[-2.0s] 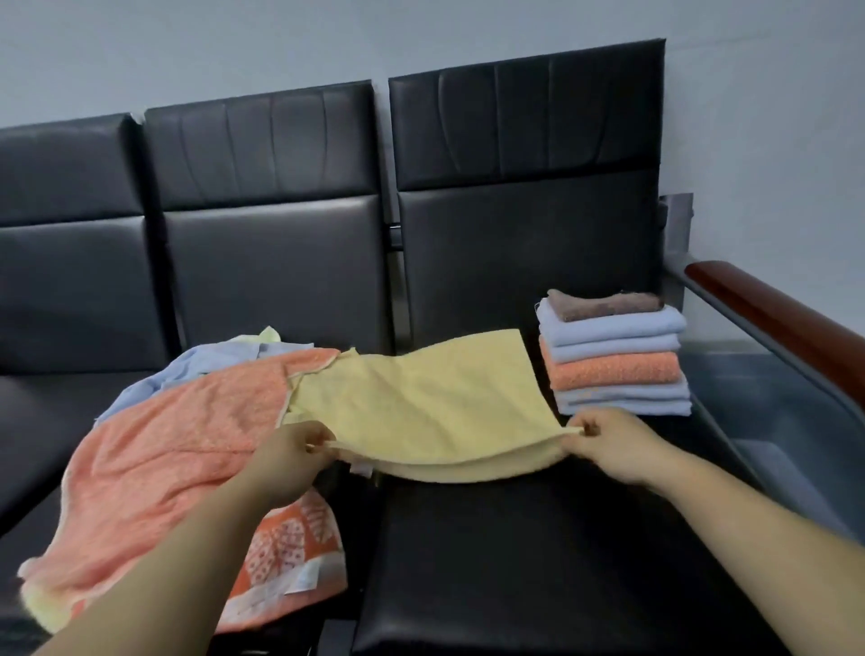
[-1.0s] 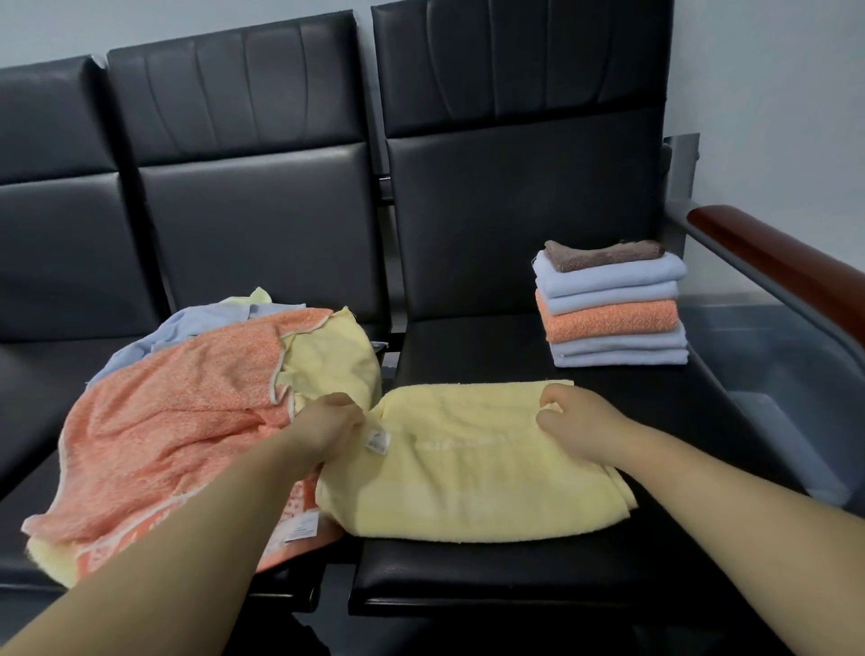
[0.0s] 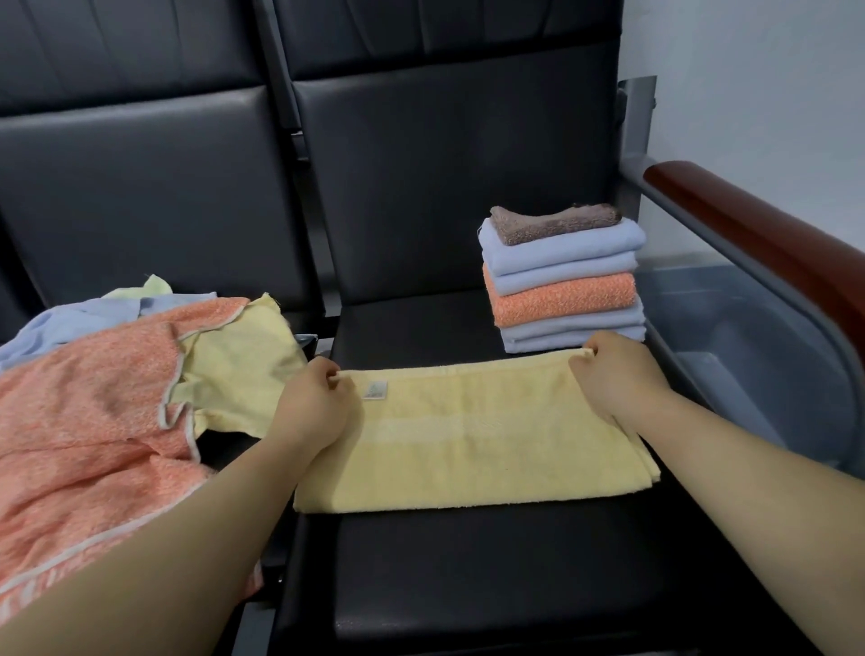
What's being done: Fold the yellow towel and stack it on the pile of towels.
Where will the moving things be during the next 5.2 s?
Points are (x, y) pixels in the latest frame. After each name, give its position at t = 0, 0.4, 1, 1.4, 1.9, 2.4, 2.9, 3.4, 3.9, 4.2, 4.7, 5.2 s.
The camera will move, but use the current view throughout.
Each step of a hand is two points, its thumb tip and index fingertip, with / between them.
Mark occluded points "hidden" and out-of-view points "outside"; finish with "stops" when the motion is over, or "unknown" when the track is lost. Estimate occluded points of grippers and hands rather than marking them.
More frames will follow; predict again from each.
yellow towel: (473, 436) (476, 435) (479, 448) (480, 448) (472, 448) (460, 422) (457, 516) (458, 453) (458, 460) (451, 415) (538, 180) (557, 214)
left hand: (337, 375)/(341, 378) (369, 399)/(348, 377) (444, 444)/(425, 432) (429, 432)/(426, 398) (444, 619)/(489, 573) (413, 453)/(410, 456) (368, 508)/(375, 488) (372, 393)/(364, 382) (390, 442)/(374, 451) (381, 376)/(382, 384) (468, 155)/(467, 160) (475, 272)/(468, 288)
right hand: (584, 357)/(593, 370) (571, 369)/(590, 357) (543, 443)/(549, 460) (513, 498)/(490, 505) (523, 487)/(498, 501) (531, 502)/(552, 505) (527, 494)/(523, 485) (504, 390)/(507, 378) (498, 439)/(528, 452) (498, 381)/(508, 382) (597, 131)/(604, 144) (605, 248)/(621, 267)

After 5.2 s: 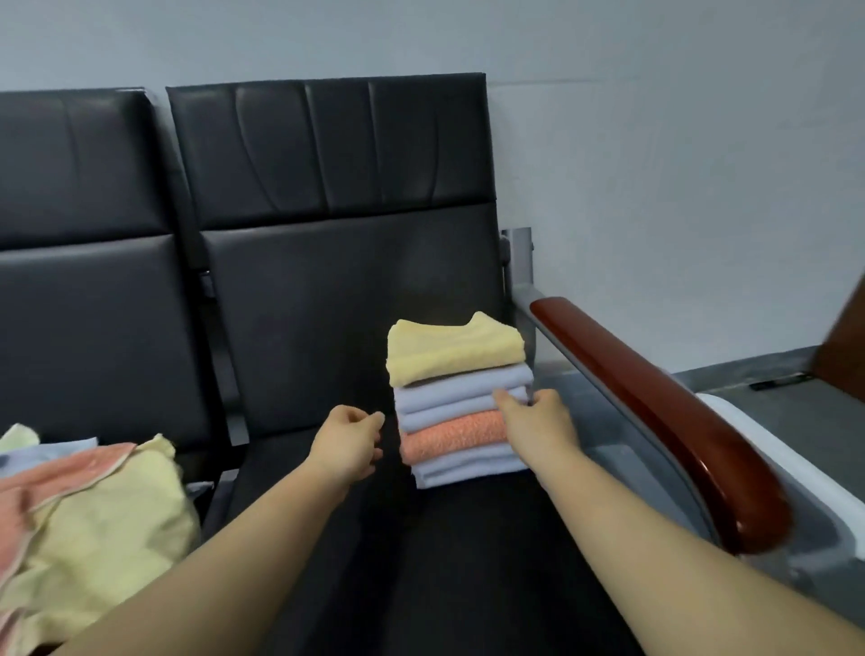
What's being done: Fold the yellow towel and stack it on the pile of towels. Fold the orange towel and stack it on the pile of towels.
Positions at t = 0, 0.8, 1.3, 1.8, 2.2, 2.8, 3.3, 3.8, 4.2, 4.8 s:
orange towel with leaf pattern: (47, 484) (47, 484) outside outside outside (289, 533) (315, 537) (310, 553) (298, 572) (291, 559)
left hand: (379, 413)/(373, 429) outside outside outside outside (304, 621)/(292, 560) (356, 583)/(360, 595) outside/(339, 617) outside (296, 582)/(309, 588)
right hand: (497, 388)/(517, 399) outside/(32, 614) outside outside (99, 411)/(97, 422) (391, 650)/(402, 558) (395, 567)/(388, 549) outside/(381, 625) outside/(434, 650) outside/(331, 616)

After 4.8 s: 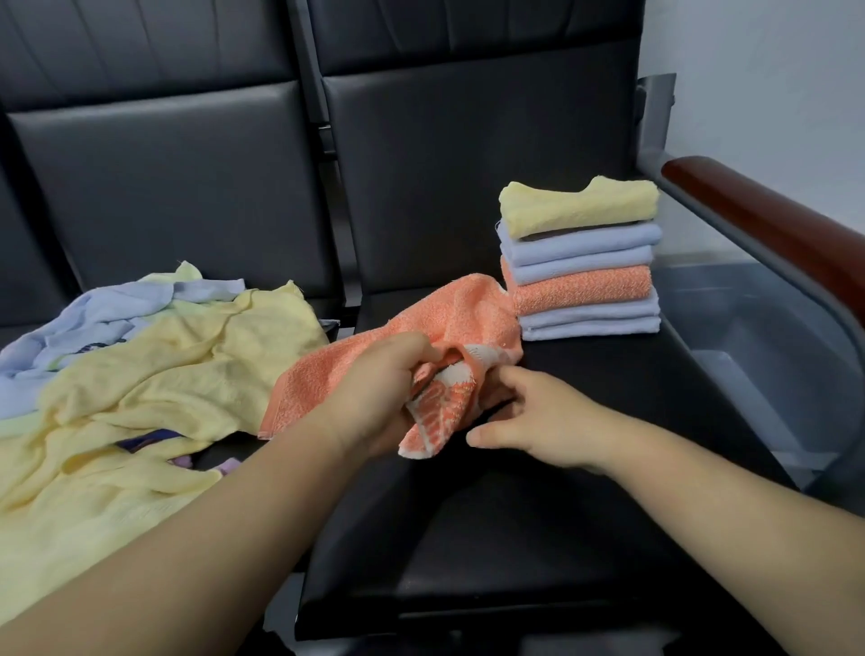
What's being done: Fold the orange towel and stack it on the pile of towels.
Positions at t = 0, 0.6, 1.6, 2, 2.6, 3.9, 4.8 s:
orange towel with leaf pattern: (439, 345) (422, 375) (435, 390) (440, 391) (438, 395) (452, 380) (452, 394)
left hand: (447, 358)/(458, 364) (416, 346)/(421, 349) (422, 379)/(397, 381) (444, 380)/(417, 370) (440, 407)/(419, 396) (420, 356)/(440, 332) (411, 420)/(398, 407)
right hand: (464, 444)/(465, 400) (500, 354)/(474, 354) (518, 385)/(542, 370) (505, 393)/(516, 380) (503, 381)/(519, 380) (498, 413)/(499, 388) (500, 383)/(501, 385)

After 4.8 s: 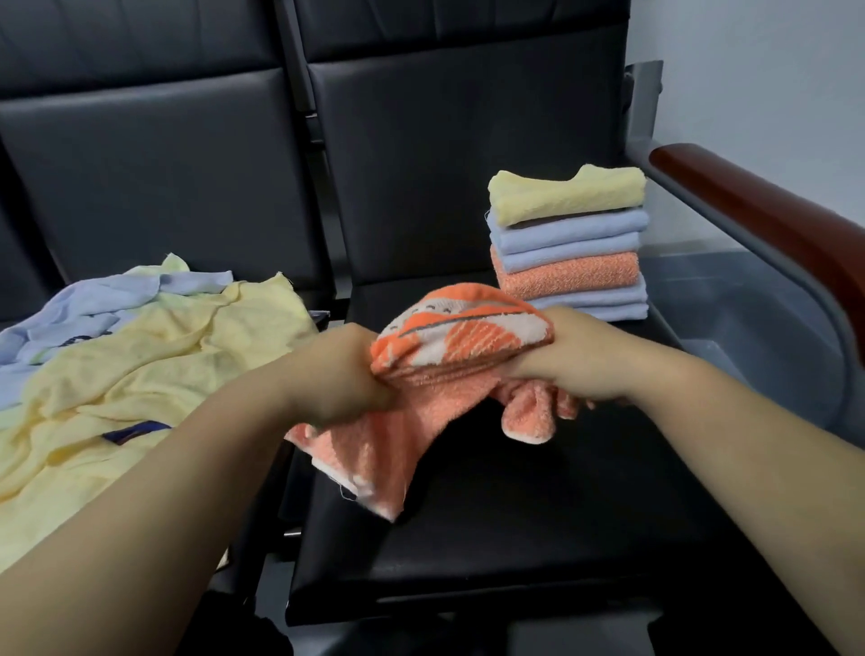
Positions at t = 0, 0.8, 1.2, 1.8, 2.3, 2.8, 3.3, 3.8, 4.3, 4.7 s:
orange towel with leaf pattern: (439, 379) (432, 367) (438, 381) (437, 397) (392, 238) (421, 410) (428, 459) (439, 480) stops
left hand: (399, 406)/(386, 394) (402, 344)/(416, 320) (391, 379)/(381, 373) (364, 384)/(367, 375) (267, 199)/(274, 193) (363, 466)/(363, 431) (400, 371)/(400, 410) (362, 407)/(337, 416) (339, 406)/(336, 411) (346, 407)/(337, 414)
right hand: (487, 368)/(488, 369) (491, 423)/(480, 389) (488, 365)/(471, 333) (489, 388)/(476, 362) (475, 193)/(478, 189) (496, 425)/(497, 406) (479, 415)/(487, 410) (530, 389)/(531, 397) (530, 375)/(546, 379) (511, 387)/(525, 382)

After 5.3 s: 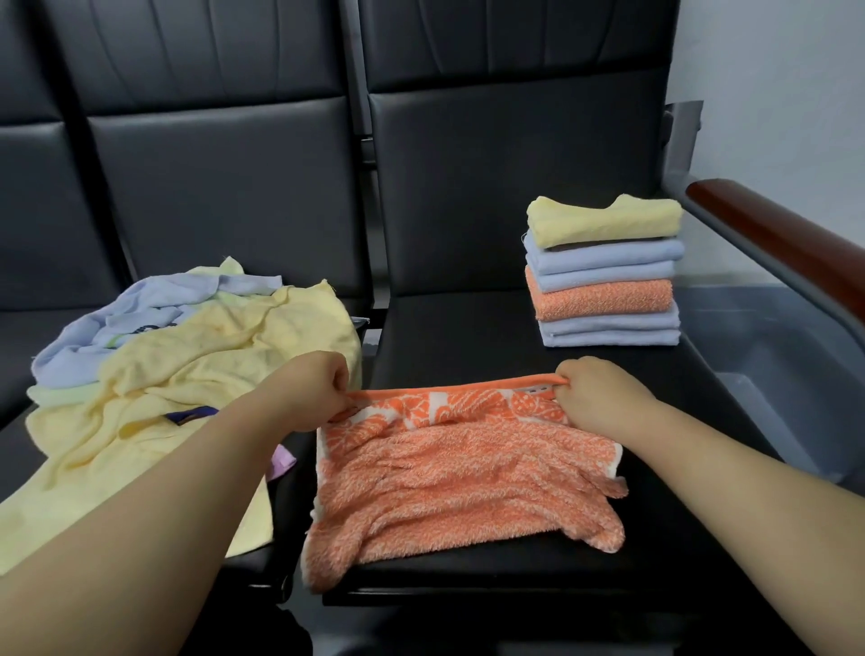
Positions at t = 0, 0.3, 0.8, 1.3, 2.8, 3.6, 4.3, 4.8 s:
orange towel with leaf pattern: (459, 471) (453, 454) (430, 240) (438, 363) (483, 450) (484, 452) (463, 430) (482, 433)
left hand: (362, 396)/(335, 392) (329, 391)/(322, 387) (231, 173)/(240, 176) (301, 404)/(304, 408) (465, 443)/(448, 439) (464, 448)/(451, 432) (352, 387)/(341, 390) (365, 378)/(364, 382)
right hand: (562, 382)/(568, 400) (555, 363)/(565, 391) (567, 170)/(562, 174) (555, 375)/(562, 391) (561, 394)/(574, 403) (550, 449)/(549, 435) (558, 371)/(545, 378) (596, 371)/(600, 379)

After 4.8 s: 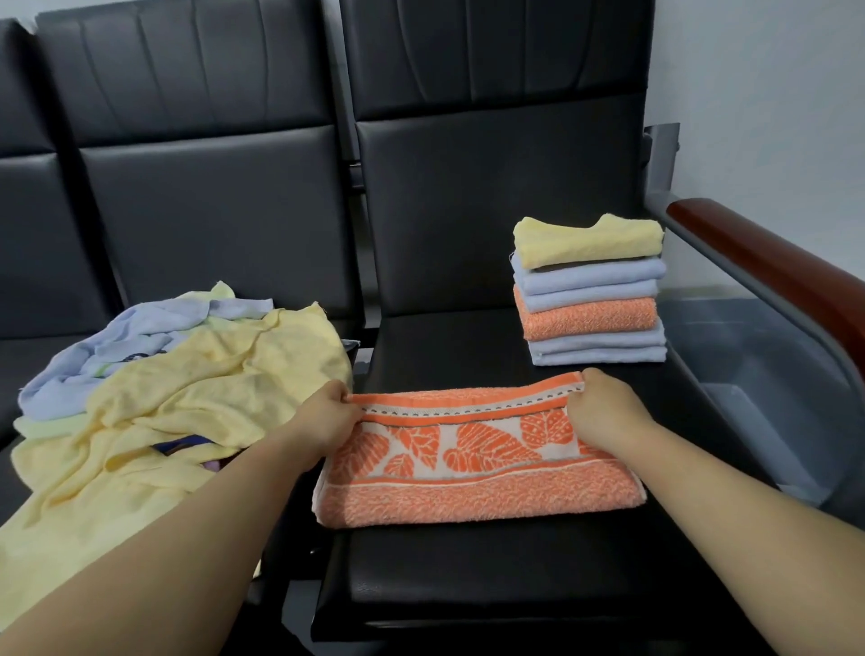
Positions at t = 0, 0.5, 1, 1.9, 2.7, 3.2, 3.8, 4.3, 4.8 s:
orange towel with leaf pattern: (473, 456) (474, 447) (480, 445) (491, 440) (484, 421) (477, 471) (463, 441) stops
left hand: (355, 403)/(354, 406) (363, 392)/(353, 399) (378, 407)/(359, 395) (459, 465)/(456, 421) (435, 462)/(438, 463) (404, 447)/(389, 454) (408, 429)/(408, 396) (401, 426)/(397, 385) (393, 431)/(394, 443)
right hand: (584, 391)/(588, 398) (580, 385)/(581, 384) (571, 395)/(589, 377) (519, 486)/(510, 476) (530, 502)/(538, 506) (529, 439)/(528, 406) (512, 438)/(490, 393) (505, 421)/(493, 387) (509, 437)/(528, 451)

